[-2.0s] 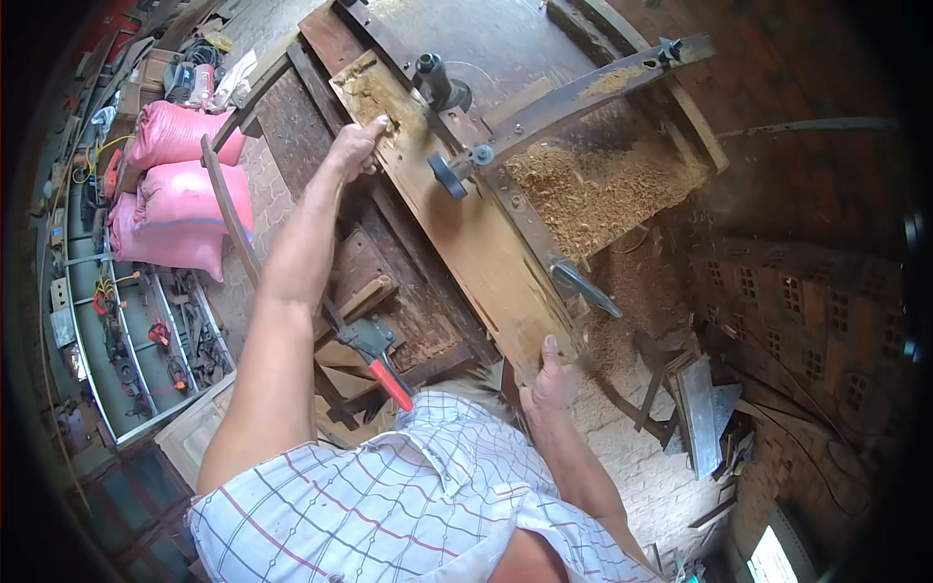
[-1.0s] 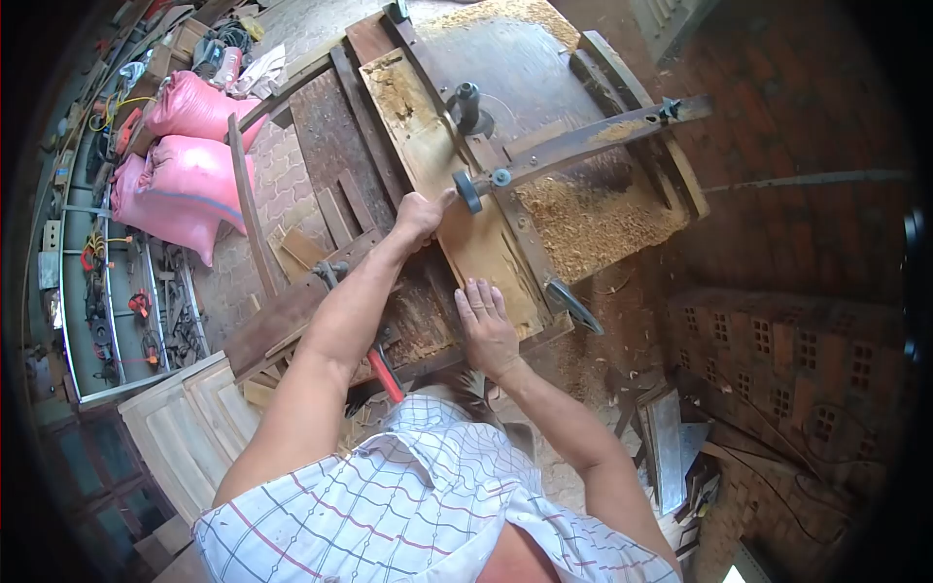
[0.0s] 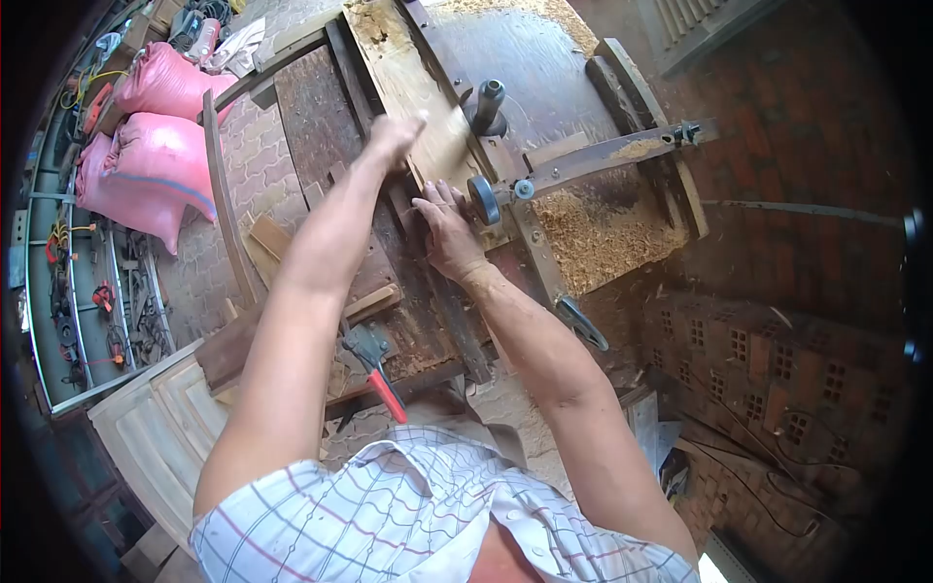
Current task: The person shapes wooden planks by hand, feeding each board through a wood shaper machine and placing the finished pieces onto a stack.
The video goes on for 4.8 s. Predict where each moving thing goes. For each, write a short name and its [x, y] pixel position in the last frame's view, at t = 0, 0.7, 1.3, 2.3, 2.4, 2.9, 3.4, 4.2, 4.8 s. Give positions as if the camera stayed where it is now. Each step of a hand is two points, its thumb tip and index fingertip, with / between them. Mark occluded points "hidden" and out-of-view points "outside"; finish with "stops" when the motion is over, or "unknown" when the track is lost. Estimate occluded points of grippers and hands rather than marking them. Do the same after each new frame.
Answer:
worn wooden plank with varnished face: [415, 95] [401, 80] [381, 85] [426, 279] [418, 272] [282, 355] [240, 423] [247, 383] [247, 383]
wooden sliding carriage with red-handled clamp: [255, 338] [255, 338] [255, 338] [255, 338] [255, 338] [255, 338] [256, 349] [325, 361] [335, 337]
left hand: [429, 119]/[408, 143] [416, 94]/[408, 105] [370, 85]/[373, 92] [459, 463]/[474, 450] [456, 491]/[467, 481] [280, 500]/[277, 485] [227, 466]/[232, 459] [227, 364]/[237, 365] [235, 353]/[237, 349]
right hand: [436, 229]/[419, 201] [395, 144]/[388, 126] [320, 233]/[310, 214] [501, 528]/[487, 524] [496, 529]/[481, 526] [388, 495]/[352, 480] [367, 384]/[374, 380] [436, 428]/[434, 418] [438, 407]/[442, 384]

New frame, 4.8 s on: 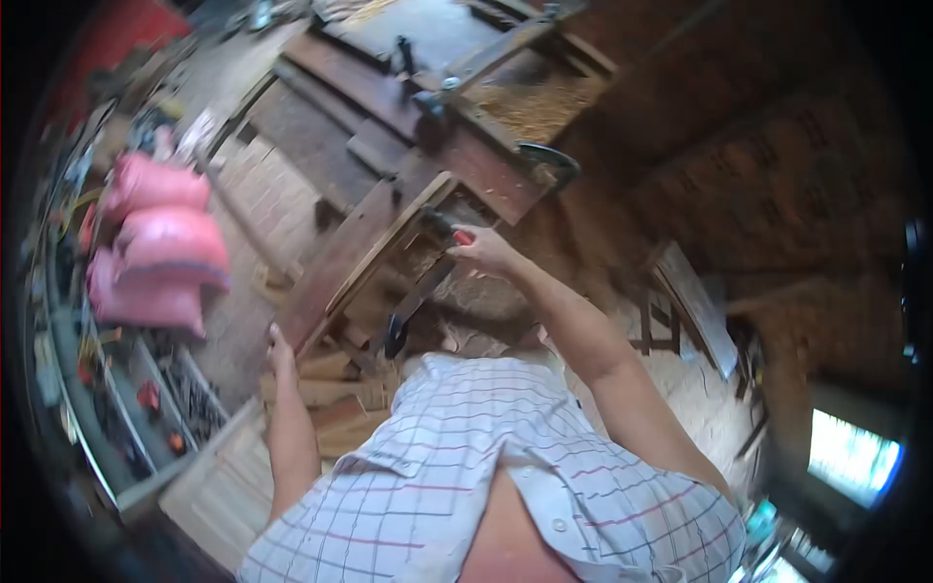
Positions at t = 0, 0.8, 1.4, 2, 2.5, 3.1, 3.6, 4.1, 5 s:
light brown wooden plank: [695, 309] [695, 309] [695, 309] [700, 302] [625, 329] [468, 410] [328, 328] [378, 231] [376, 235]
wooden sliding carriage with red-handled clamp: [357, 262] [361, 259] [353, 268] [353, 268] [353, 268] [353, 268] [361, 252] [385, 257] [388, 278]
left hand: [274, 321]/[277, 331] [307, 328]/[297, 339] [471, 398]/[454, 388] [587, 356]/[577, 364] [558, 385]/[541, 387] [440, 443]/[456, 444] [299, 349]/[304, 376] [354, 215]/[340, 236] [406, 267]/[375, 240]
right hand: [455, 253]/[454, 242] [491, 280]/[483, 255] [675, 312]/[682, 296] [684, 305]/[692, 269] [653, 377]/[660, 311] [511, 416]/[494, 383] [465, 261]/[462, 252] [487, 268]/[485, 267] [465, 223]/[472, 213]

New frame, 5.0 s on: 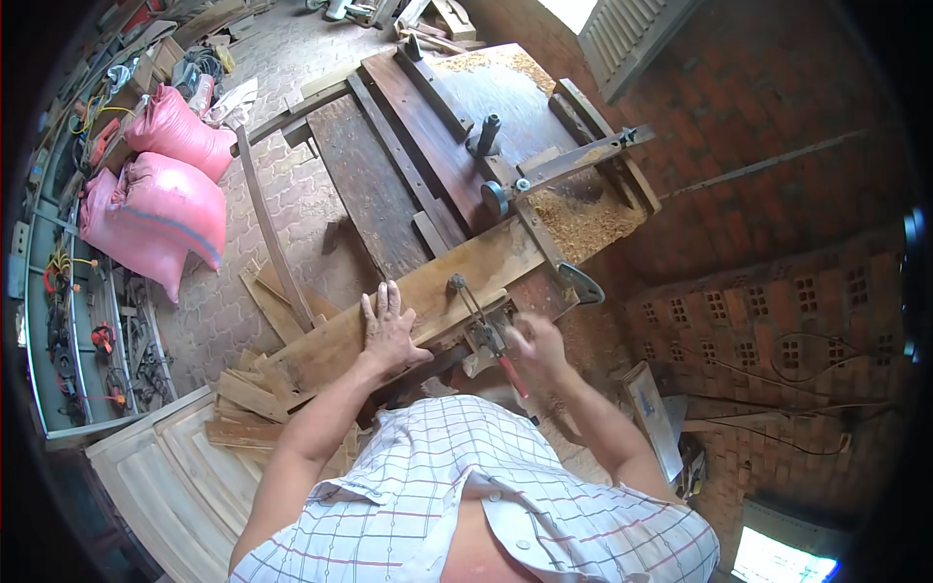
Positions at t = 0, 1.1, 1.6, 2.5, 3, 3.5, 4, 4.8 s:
light brown wooden plank: [408, 306] [371, 183] [366, 169] [339, 169] [349, 168] [329, 133] [303, 137] [269, 135]
wooden sliding carriage with red-handled clamp: [401, 343] [361, 250] [357, 236] [341, 231] [349, 225] [329, 191] [316, 182] [320, 158]
left hand: [434, 351]/[410, 315] [370, 241]/[360, 214] [364, 225]/[354, 200] [357, 219]/[347, 191] [358, 219]/[349, 190] [341, 177]/[329, 154] [339, 150]/[313, 140] [291, 136]/[270, 132]
right hand: [505, 334]/[511, 324] [413, 169]/[417, 150] [405, 157]/[409, 140] [398, 151]/[403, 135] [398, 148]/[403, 134] [375, 113]/[381, 104] [380, 149]/[387, 152] [378, 162]/[387, 161]

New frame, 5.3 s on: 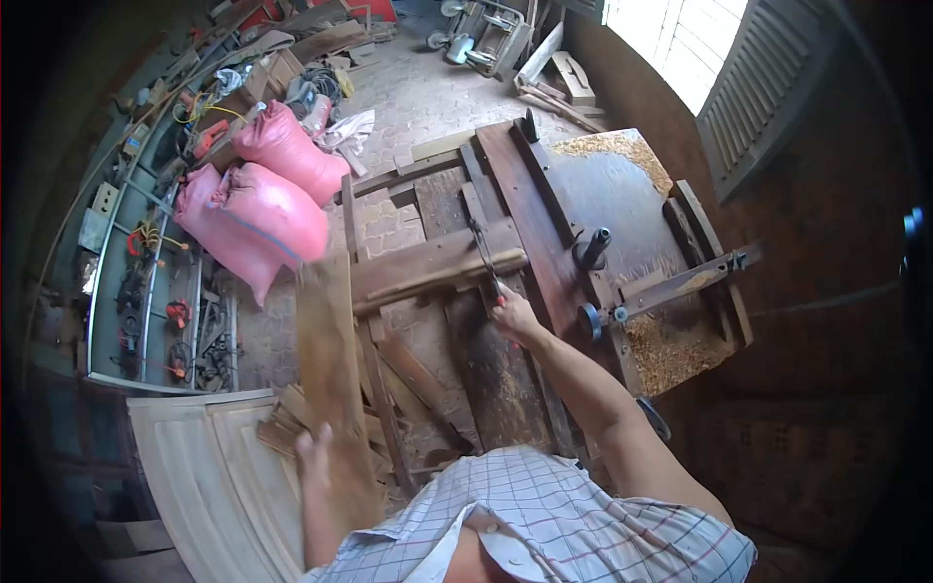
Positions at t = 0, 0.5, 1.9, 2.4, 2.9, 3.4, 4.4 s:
light brown wooden plank: [332, 386] [231, 385] [598, 491] [613, 454] [610, 439] [597, 403] [573, 329]
wooden sliding carriage with red-handled clamp: [423, 270] [435, 359] [422, 432] stops
left hand: [326, 426]/[324, 426] [258, 449]/[266, 429] [598, 519]/[593, 524] [601, 438]/[587, 453] [581, 349]/[567, 369] [570, 309]/[556, 332] [536, 226]/[524, 250]
right hand: [498, 318]/[496, 313] [527, 402]/[519, 380] [633, 578]/[632, 579] [647, 521]/[642, 526] [638, 537]/[632, 530] [627, 512]/[620, 505] [617, 429]/[607, 425]

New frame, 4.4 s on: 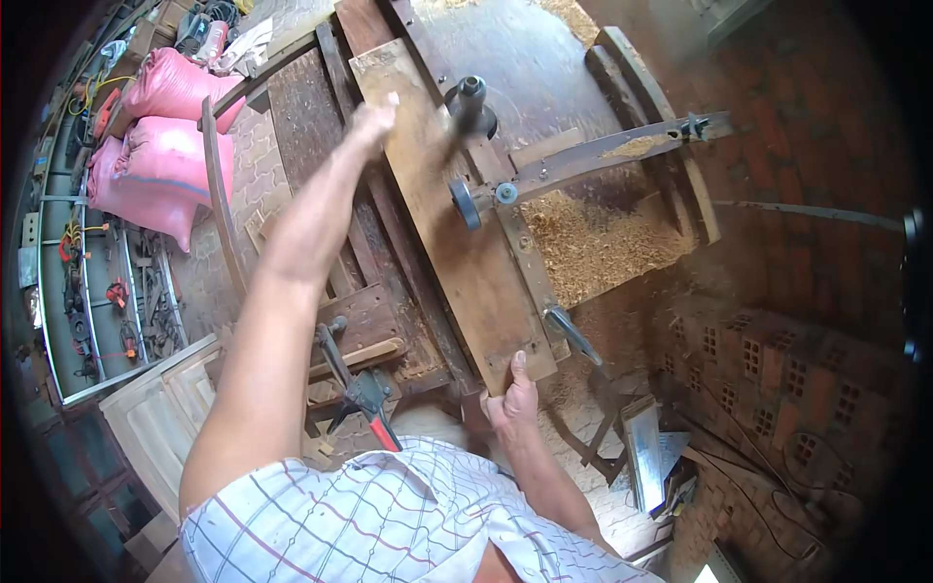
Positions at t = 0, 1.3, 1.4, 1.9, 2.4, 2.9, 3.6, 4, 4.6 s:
light brown wooden plank: [449, 219] [424, 129] [425, 123] [401, 102] [391, 46] [365, 195] [252, 334] [225, 422] hidden
left hand: [393, 92]/[381, 124] [437, 172]/[420, 181] [439, 191]/[420, 205] [410, 119]/[405, 136] [378, 63]/[369, 76] [307, 283]/[325, 270] [277, 517]/[274, 500] [285, 468]/[289, 452] [438, 477]/[429, 476]
right hand: [524, 352]/[515, 343] [429, 268]/[417, 236] [424, 267]/[414, 236] [393, 181]/[386, 162] [360, 106]/[355, 91] [464, 454]/[460, 429] [556, 440]/[559, 426] [497, 471]/[502, 464] [496, 534]/[498, 531]

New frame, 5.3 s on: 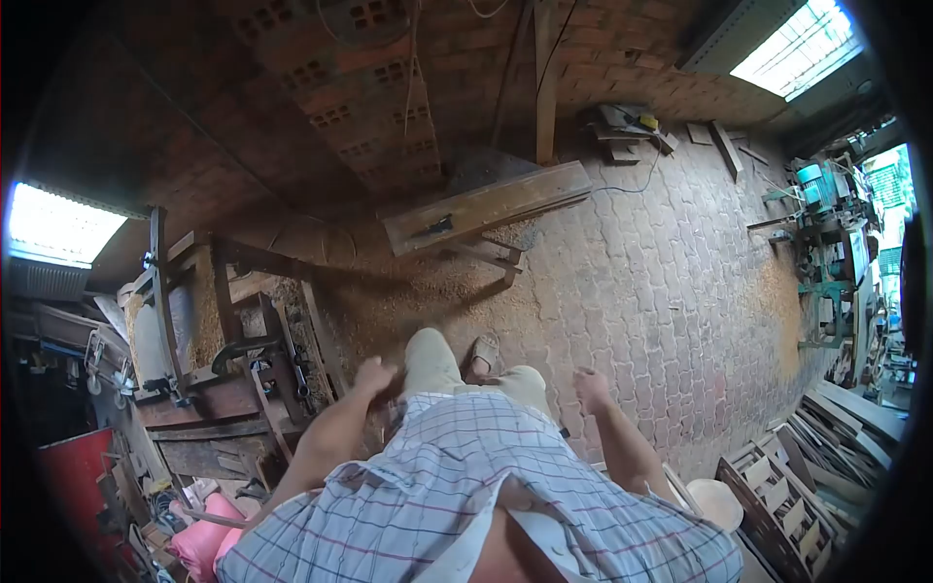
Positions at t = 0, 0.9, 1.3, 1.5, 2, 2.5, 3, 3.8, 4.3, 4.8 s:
brown wooden plank with dark patch: [488, 207] [505, 222] [482, 249] [478, 267] [515, 328] [449, 481] [441, 493] [373, 538] [369, 543] [356, 564]
left hand: [393, 367]/[380, 360] [432, 244]/[428, 226] [461, 324]/[436, 303] [478, 358]/[443, 339] [514, 480]/[494, 460] [460, 556]/[468, 550] [433, 568]/[452, 570] [344, 582]/[364, 580] [333, 582]/[346, 573] outside/[328, 582]
right hand: [576, 376]/[572, 371] [588, 355]/[591, 353] [605, 332]/[600, 332] [615, 342]/[614, 343] [550, 277]/[532, 281] [466, 542]/[460, 537] [375, 504]/[375, 495] [264, 499]/[260, 493] [266, 519]/[262, 511] [263, 509]/[259, 501]

